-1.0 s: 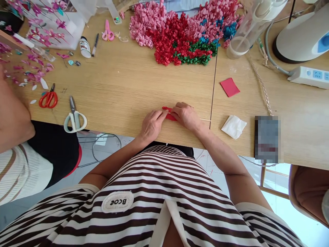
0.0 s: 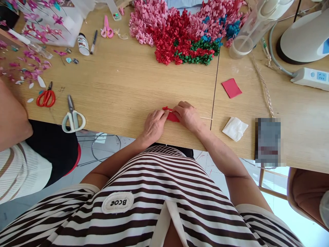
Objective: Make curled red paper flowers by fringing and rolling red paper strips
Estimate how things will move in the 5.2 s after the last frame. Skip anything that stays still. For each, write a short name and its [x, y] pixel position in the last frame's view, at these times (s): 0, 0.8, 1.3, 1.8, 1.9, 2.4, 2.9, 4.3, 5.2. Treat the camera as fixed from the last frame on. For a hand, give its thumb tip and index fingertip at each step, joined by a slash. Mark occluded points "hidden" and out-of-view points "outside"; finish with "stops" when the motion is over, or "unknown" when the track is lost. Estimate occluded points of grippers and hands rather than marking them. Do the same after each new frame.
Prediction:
left hand: [164, 118]/[169, 111] [165, 115]/[170, 109] [165, 109]/[169, 106] [166, 111]/[169, 105] [166, 110]/[169, 107] [162, 108]/[167, 108] [165, 108]/[168, 109] [161, 110]/[165, 111] [157, 114]/[159, 115]

